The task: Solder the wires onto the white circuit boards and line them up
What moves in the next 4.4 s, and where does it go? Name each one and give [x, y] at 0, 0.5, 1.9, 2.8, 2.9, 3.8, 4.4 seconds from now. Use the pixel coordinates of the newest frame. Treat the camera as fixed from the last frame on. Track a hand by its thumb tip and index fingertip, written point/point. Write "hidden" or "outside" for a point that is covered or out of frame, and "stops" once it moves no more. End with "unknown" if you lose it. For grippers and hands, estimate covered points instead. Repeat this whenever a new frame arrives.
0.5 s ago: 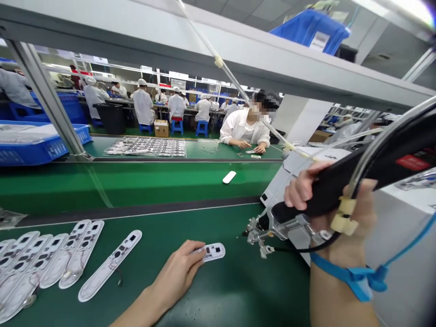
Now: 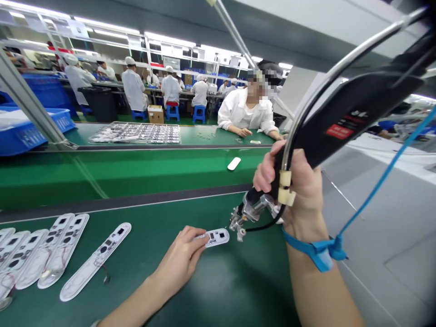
black electric screwdriver: [320, 138] [312, 139] hidden [305, 143] [305, 143] [285, 157] [274, 165]
white oblong circuit board: [208, 240] [208, 238] [204, 231] [206, 232] [206, 232] [209, 237] [209, 238]
left hand: [204, 243]/[213, 239] [205, 242]/[214, 238] [198, 235]/[208, 231] [202, 236]/[211, 231] [202, 236]/[211, 231] [202, 242]/[215, 240] [204, 241]/[215, 241]

